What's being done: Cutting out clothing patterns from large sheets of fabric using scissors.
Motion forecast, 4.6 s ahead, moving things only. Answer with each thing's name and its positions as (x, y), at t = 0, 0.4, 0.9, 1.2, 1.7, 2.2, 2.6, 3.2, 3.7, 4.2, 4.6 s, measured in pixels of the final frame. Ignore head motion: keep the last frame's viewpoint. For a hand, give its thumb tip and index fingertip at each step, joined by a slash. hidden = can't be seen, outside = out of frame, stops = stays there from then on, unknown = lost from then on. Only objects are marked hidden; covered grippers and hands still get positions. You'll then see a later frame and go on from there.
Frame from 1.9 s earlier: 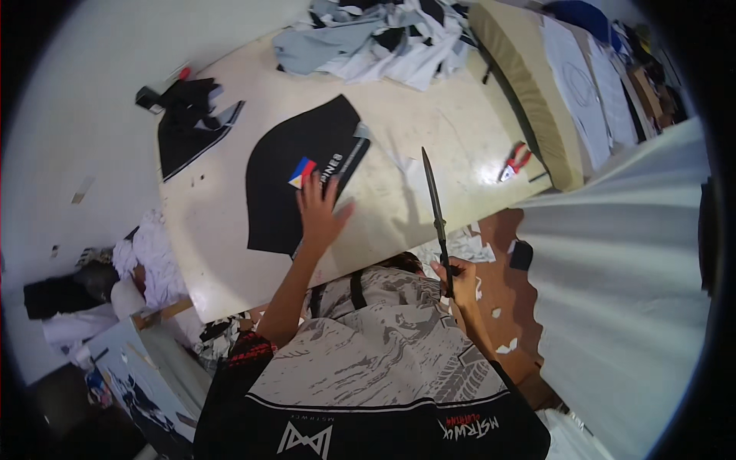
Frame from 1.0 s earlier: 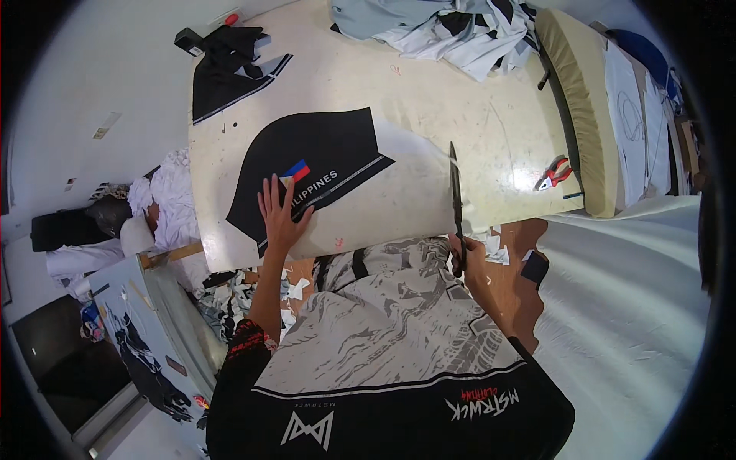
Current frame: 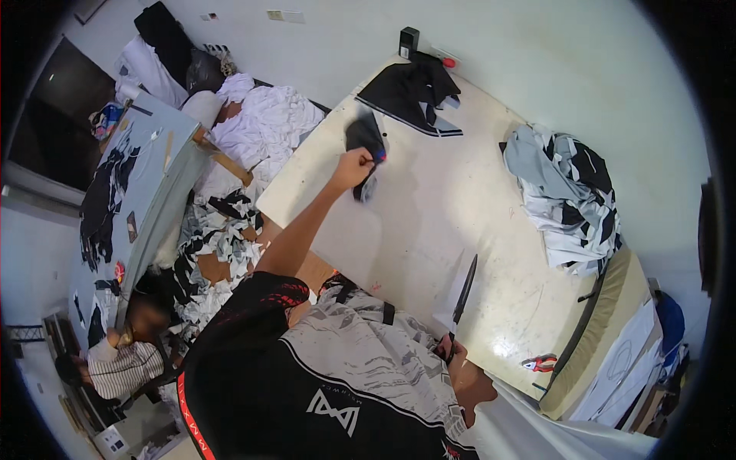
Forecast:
large black-handled scissors: (458, 313) (468, 313) (493, 332) (552, 332) (538, 301) (516, 325) (513, 307) (512, 312) (490, 322) (525, 333) (520, 334)
black sleeve piece with Philippines flag print: (366, 144) (350, 72) hidden hidden hidden hidden hidden hidden hidden hidden hidden
bunch of black cut fabric pieces: (412, 94) (412, 94) (416, 92) (411, 99) (420, 165) (408, 219) (374, 109) hidden hidden hidden hidden
small white fabric scrap: (450, 305) (457, 308) (475, 320) (531, 333) (512, 302) (494, 332) (483, 316) (495, 313) hidden hidden hidden
left hand: (370, 163)/(369, 161) (381, 70)/(362, 51) (421, 125)/(419, 103) (408, 127)/(410, 118) (398, 165)/(398, 156) (394, 223)/(402, 207) (404, 138)/(414, 117) (507, 317)/(509, 318) (464, 251)/(474, 237) (437, 225)/(444, 203) (512, 239)/(524, 236)
right hand: (445, 335)/(440, 347) (453, 337)/(445, 348) (490, 359)/(464, 340) (540, 371)/(514, 336) (531, 340)/(503, 312) (514, 360)/(483, 337) (501, 347)/(469, 328) (485, 337)/(464, 330) (478, 330)/(463, 324) (499, 328)/(493, 333) (492, 324)/(490, 327)

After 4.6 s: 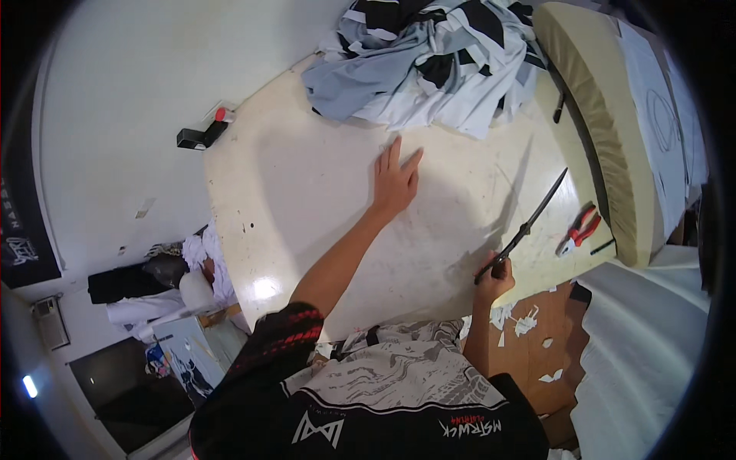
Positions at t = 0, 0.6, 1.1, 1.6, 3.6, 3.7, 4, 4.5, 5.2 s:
large black-handled scissors: (526, 229) (515, 218) (520, 184) (473, 98) (483, 233) (476, 232) (466, 212) (457, 201) (493, 176)
long white fabric sheet: (449, 106) (448, 74) (451, 216) (246, 371) hidden hidden hidden hidden hidden
large white fabric sheet with black shirt panel: (351, 80) (351, 80) (351, 80) (351, 80) (351, 80) (351, 81) (364, 92) (355, 186) outside
left hand: (412, 169)/(419, 152) (388, 14)/(392, 5) unknown
right hand: (488, 252)/(488, 257) (483, 252)/(485, 252) (444, 222)/(467, 214) (362, 172)/(411, 170) (447, 281)/(460, 287) (444, 281)/(457, 287) (443, 269)/(458, 272) (431, 270)/(450, 262) (462, 230)/(467, 222)

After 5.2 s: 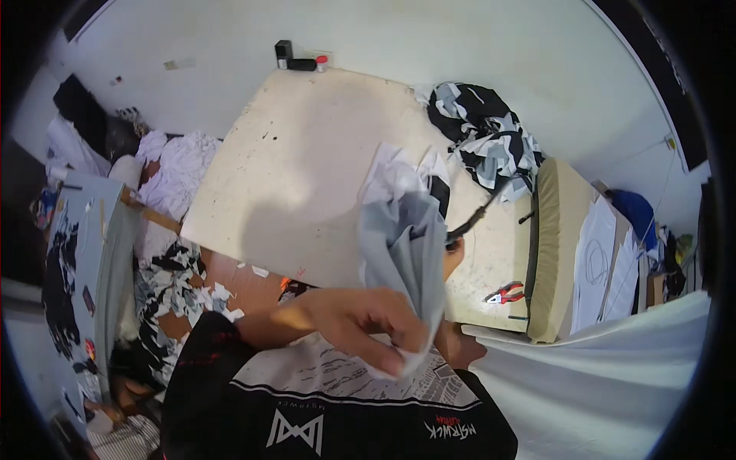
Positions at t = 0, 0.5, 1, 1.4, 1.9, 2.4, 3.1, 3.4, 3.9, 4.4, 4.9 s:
large black-handled scissors: (480, 213) (530, 234) (494, 54) (453, 133) (449, 196) (412, 183) (446, 245) (453, 237) (445, 143) (419, 129) (404, 141)
large white fabric sheet with black shirt panel: (403, 236) (375, 253) (355, 158) (367, 174) (343, 182) (322, 189) (344, 237) (343, 232) (333, 194) (330, 170) (319, 151)
left hand: (395, 363)/(383, 350) (199, 355)/(232, 342) (252, 57)/(251, 65) (321, 165)/(309, 149) (282, 205)/(269, 185) (258, 222)/(240, 205) (269, 226)/(262, 210) (260, 221)/(254, 205) (278, 135)/(267, 125) (286, 121)/(270, 113) (259, 148)/(239, 141)
right hand: (438, 238)/(444, 235) (510, 242)/(512, 234) (490, 84)/(483, 87) (448, 158)/(453, 162) (444, 221)/(454, 228) (415, 207)/(426, 207) (442, 266)/(456, 260) (445, 256)/(458, 254) (438, 167)/(449, 172) (414, 145)/(426, 148) (397, 156)/(409, 163)

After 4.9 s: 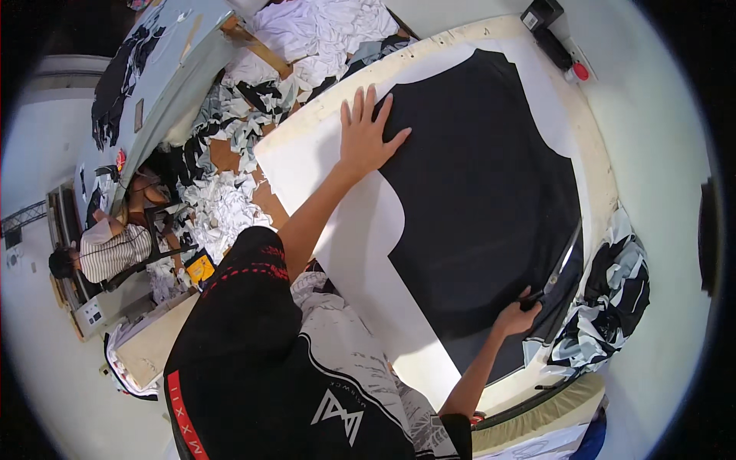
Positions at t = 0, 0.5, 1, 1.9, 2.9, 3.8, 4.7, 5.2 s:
large black-handled scissors: (552, 279) (552, 292) (497, 382) (436, 408) (436, 399) (436, 394) (434, 386) (433, 379)
large white fabric sheet with black shirt panel: (477, 201) (489, 217) (487, 294) (461, 339) hidden hidden (473, 343) (474, 349)
left hand: (411, 131)/(393, 95) (424, 117)/(410, 83) (385, 291)/(371, 258) (410, 376)/(408, 356) unknown
right hand: (530, 287)/(530, 300) (525, 300)/(531, 305) (471, 398)/(470, 399) (429, 431)/(430, 433) (429, 420)/(432, 425) (428, 417)/(431, 419) (424, 408)/(429, 412) (425, 401)/(432, 409)

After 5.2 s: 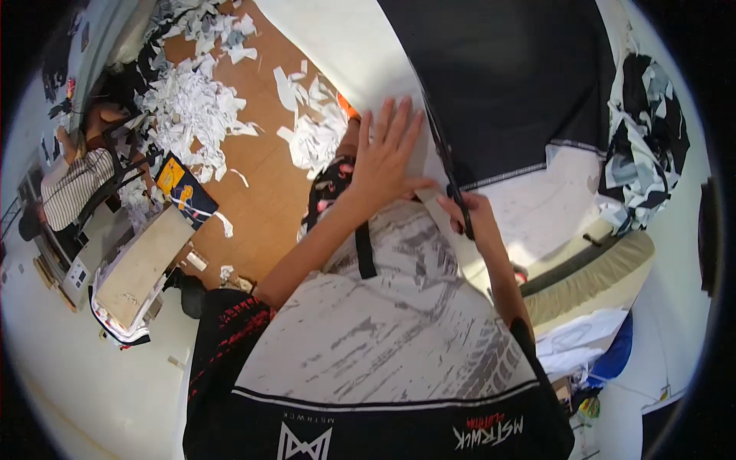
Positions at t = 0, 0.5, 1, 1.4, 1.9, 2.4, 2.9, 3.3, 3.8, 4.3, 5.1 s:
large black-handled scissors: (445, 153) (440, 136) (435, 113) (427, 95) (415, 64) (407, 36) (393, 18) (394, 12) outside (393, 66) (559, 145)
large white fabric sheet with black shirt panel: (497, 80) (490, 64) (485, 34) (480, 23) (476, 10) outside outside outside outside outside outside
left hand: (433, 184)/(417, 113) (428, 155)/(419, 106) (418, 148)/(416, 109) (406, 143)/(415, 115) (400, 144)/(412, 121) (404, 146)/(413, 125) outside outside outside outside (338, 33)/outside
right hand: (440, 195)/(453, 214) (435, 181)/(445, 199) (429, 158)/(443, 179) (422, 140)/(435, 163) (411, 110)/(425, 134) (403, 76)/(417, 102) (387, 57)/(404, 82) (384, 49)/(403, 70) (368, 24)/(391, 45) (384, 109)/(403, 124) (531, 156)/(557, 168)

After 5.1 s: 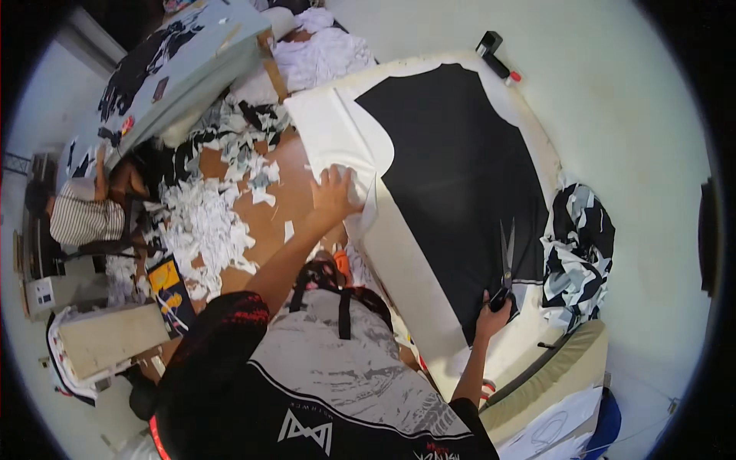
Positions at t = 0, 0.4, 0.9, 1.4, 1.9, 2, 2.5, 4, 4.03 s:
large black-handled scissors: (507, 279) (513, 298) (487, 250) (435, 163) (382, 274) (361, 284) (363, 250) (387, 243) (387, 244)
large white fabric sheet with black shirt panel: (458, 184) (453, 190) (433, 171) (440, 161) (438, 179) (434, 179) hidden (434, 171) (433, 170)
left hand: (361, 207)/(348, 167) (350, 185)/(336, 159) (342, 181)/(335, 149) (340, 150)/(330, 129) (350, 174)/(339, 128) (351, 175)/(341, 129) unknown
right hand: (487, 293)/(508, 297) (493, 306)/(508, 314) (458, 263)/(472, 272) (418, 181)/(432, 195) (356, 293)/(365, 309) (340, 306)/(343, 319) (336, 266)/(328, 279) (368, 265)/(369, 281) (369, 267)/(371, 282)

